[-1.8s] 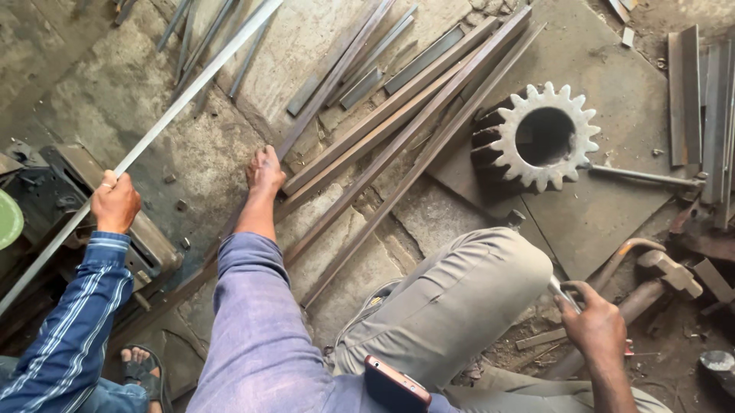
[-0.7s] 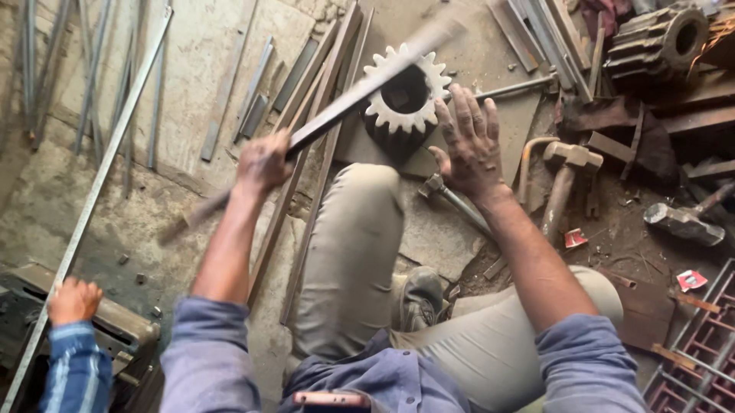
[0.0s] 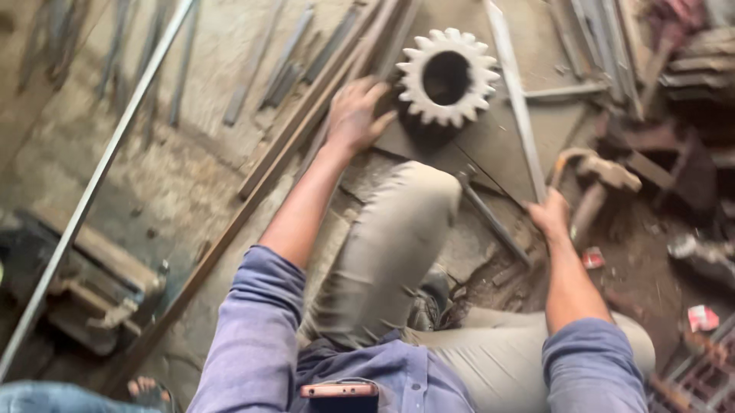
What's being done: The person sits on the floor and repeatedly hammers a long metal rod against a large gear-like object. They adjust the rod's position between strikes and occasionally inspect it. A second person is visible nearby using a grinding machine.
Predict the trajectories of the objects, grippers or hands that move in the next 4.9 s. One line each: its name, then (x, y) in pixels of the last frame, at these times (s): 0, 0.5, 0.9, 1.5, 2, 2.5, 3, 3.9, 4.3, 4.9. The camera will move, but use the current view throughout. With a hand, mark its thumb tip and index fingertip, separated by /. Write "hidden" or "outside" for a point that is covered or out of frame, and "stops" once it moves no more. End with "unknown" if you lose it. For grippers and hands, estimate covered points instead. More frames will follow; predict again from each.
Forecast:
steel-handled hammer: (491, 220) (491, 220) (475, 217) (476, 225) (468, 228) (462, 210) (462, 209) (546, 168) (716, 63) outside
pair of rusty angle bars: (520, 120) (561, 156) stops
rusty angle iron bar: (350, 80) (329, 120) (347, 115) (411, 50) (511, 36) (587, 10) (613, 0) (426, 76) (398, 103) (363, 126)
left hand: (392, 119)/(384, 89) (297, 203)/(280, 183) (302, 203)/(291, 194) (384, 115)/(379, 113) (488, 90)/(505, 102) (581, 56)/(615, 56) (606, 12)/outside (333, 161)/(329, 162) (287, 182)/(280, 170) (262, 207)/(255, 199)
right hand: (520, 200)/(536, 189) (495, 198)/(503, 185) (480, 241)/(493, 228) (471, 246)/(480, 233) (457, 242)/(456, 239) (454, 211)/(450, 214) (452, 207)/(446, 206) (525, 195)/(518, 201) (679, 85)/(648, 92) (720, 3)/outside

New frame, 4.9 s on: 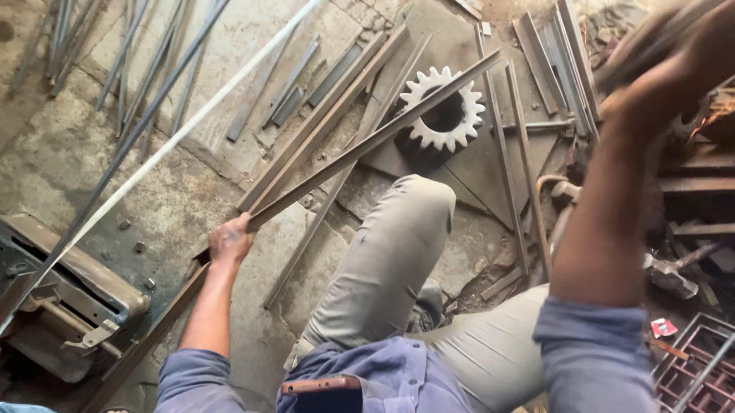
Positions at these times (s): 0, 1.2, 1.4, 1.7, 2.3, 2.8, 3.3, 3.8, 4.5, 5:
steel-handled hammer: (666, 40) (468, 176) (474, 200) (471, 201) (520, 160) (670, 117) (515, 166) (488, 200) (490, 215) (490, 215)
rusty angle iron bar: (356, 153) (482, 88) (543, 66) (581, 75) (445, 106) (402, 149) (382, 149) (379, 161) (509, 40) (362, 103)
left hand: (254, 232)/(247, 223) (465, 125)/(475, 119) (530, 82)/(547, 107) (578, 54)/(591, 76) (415, 174)/(402, 170) (316, 272)/(307, 253) (308, 275)/(295, 262) (324, 254)/(306, 247) (393, 156)/(361, 118) (298, 178)/(255, 169)
right hand: (667, 59)/(652, 53) (463, 203)/(465, 207) (465, 203)/(466, 209) (464, 208)/(469, 204) (510, 196)/(490, 208) (585, 115)/(565, 119) (495, 191)/(482, 212) (483, 185)/(496, 185) outside (434, 109)/(433, 99)

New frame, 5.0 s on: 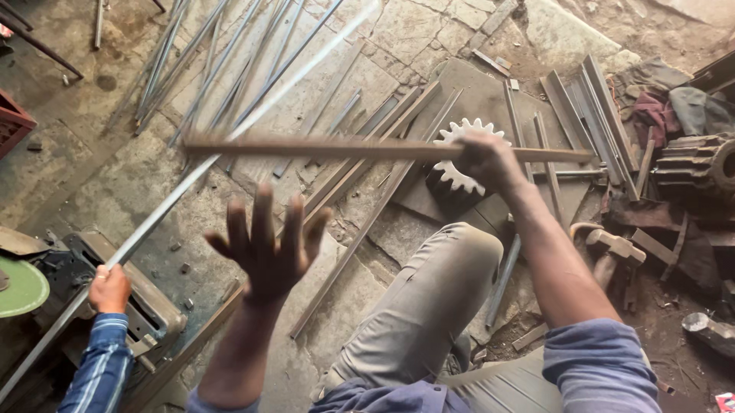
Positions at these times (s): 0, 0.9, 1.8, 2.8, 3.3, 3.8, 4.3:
steel-handled hammer: (505, 270) (505, 270) (502, 270) (556, 216) (641, 152) (504, 195) (498, 214)
rusty angle iron bar: (390, 151) hidden (590, 127) (473, 138) (445, 130) (432, 142) (411, 136)
left hand: (328, 211)/(293, 199) (405, 230)/(398, 239) (595, 163)/(621, 151) (415, 249)/(408, 243) (384, 270)/(385, 261) (391, 268)/(379, 249) (384, 260)/(379, 245)
right hand: (457, 158)/(455, 149) (492, 243)/(514, 231) (492, 260)/(491, 254) (575, 247)/(545, 242) (567, 180)/(559, 188) (507, 233)/(500, 251) (504, 248)/(491, 267)

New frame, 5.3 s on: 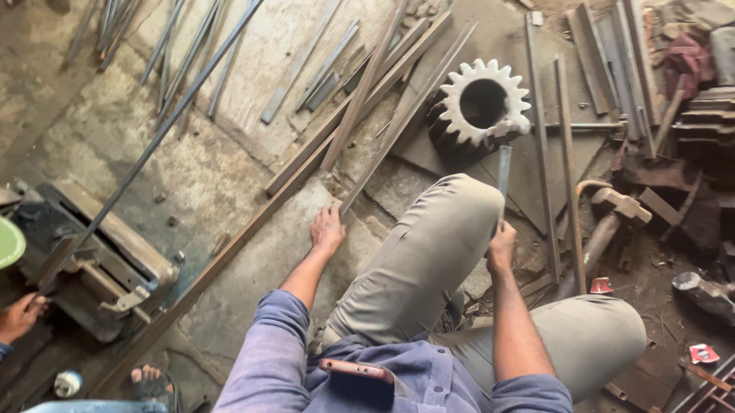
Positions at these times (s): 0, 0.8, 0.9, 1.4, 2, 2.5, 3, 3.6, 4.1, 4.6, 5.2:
steel-handled hammer: (504, 178) (499, 172) (500, 171) (498, 178) (507, 139) (506, 152) (506, 145) (638, 167) (569, 115) outside (487, 153)
rusty angle iron bar: (390, 143) (395, 132) (398, 123) (483, 101) (633, 81) (668, 78) (649, 77) (461, 111) (456, 130) (476, 95) (443, 134)
left hand: (344, 228)/(336, 209) (365, 213)/(359, 210) (366, 205)/(359, 200) (448, 150)/(447, 145) (596, 152)/(620, 128) (660, 127)/(693, 100) (642, 101)/(663, 100) (400, 202)/(394, 176) (372, 234)/(378, 215) (416, 184)/(412, 183) (438, 171)/(421, 169)
right hand: (491, 213)/(485, 225) (493, 213)/(482, 227) (493, 212)/(483, 225) (490, 220)/(487, 227) (493, 221)/(482, 230) (492, 219)/(484, 231) (498, 215)/(482, 227) (611, 199)/(580, 203) (572, 143)/(564, 154) (690, 111)/(669, 117) (500, 189)/(507, 194)

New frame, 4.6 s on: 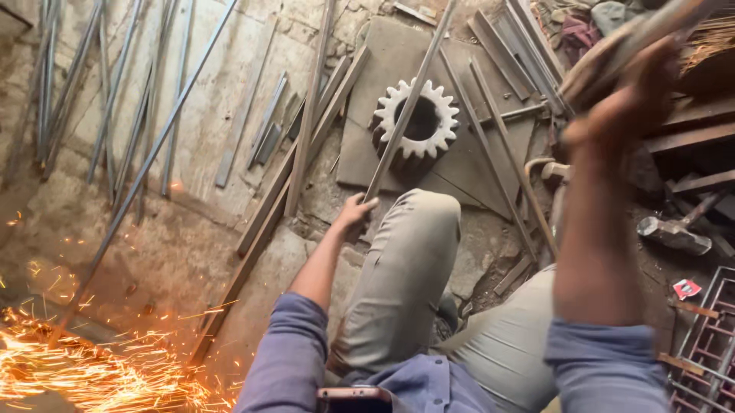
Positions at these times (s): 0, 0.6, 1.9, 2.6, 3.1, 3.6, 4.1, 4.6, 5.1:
steel-handled hammer: (637, 40) (433, 159) (477, 199) (479, 209) (479, 209) (479, 209) (479, 209) (479, 209) (473, 211)
rusty angle iron bar: (408, 109) (391, 150) (412, 125) (412, 125) (412, 125) (412, 125) (412, 125) (440, 66) (553, 26)
left hand: (378, 203)/(374, 203) (395, 186)/(380, 188) unknown
right hand: (585, 83)/(573, 90) (454, 189)/(463, 190) (454, 218)/(471, 228) (455, 154)/(449, 146) (247, 323)/(252, 311) (305, 367)/(317, 371) (402, 325)/(423, 307) (479, 199)/(479, 204) (448, 230)/(459, 228)

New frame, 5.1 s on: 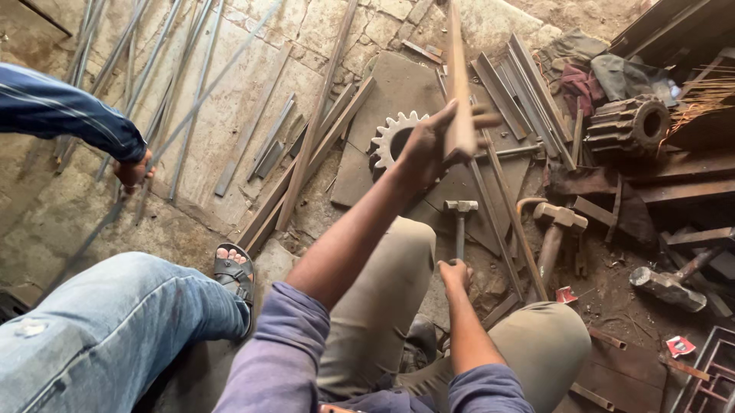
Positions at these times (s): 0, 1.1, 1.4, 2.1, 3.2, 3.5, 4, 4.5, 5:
steel-handled hammer: (461, 243) (450, 235) (452, 229) (590, 160) (448, 203) (444, 184) (443, 182) (440, 181) (466, 198)
rusty angle iron bar: (459, 80) (488, 79) (458, 93) (399, 143) (409, 144) (476, 138) (510, 122) (506, 113) (421, 143)
left hand: (452, 105)/(482, 109) (477, 104)/(527, 134) (441, 123)/(486, 145) (359, 248)/(355, 218) (379, 222)/(399, 230) (466, 199)/(504, 174) (501, 172)/(539, 168) (477, 154)/(523, 188) (384, 226)/(376, 224)
right hand: (438, 261)/(451, 260) (440, 250)/(453, 245) (441, 251)/(434, 251) (617, 176)/(572, 169) (449, 248)/(452, 254) (465, 250)/(456, 257) (467, 246)/(453, 260) (459, 250)/(449, 258) (464, 234)/(455, 253)

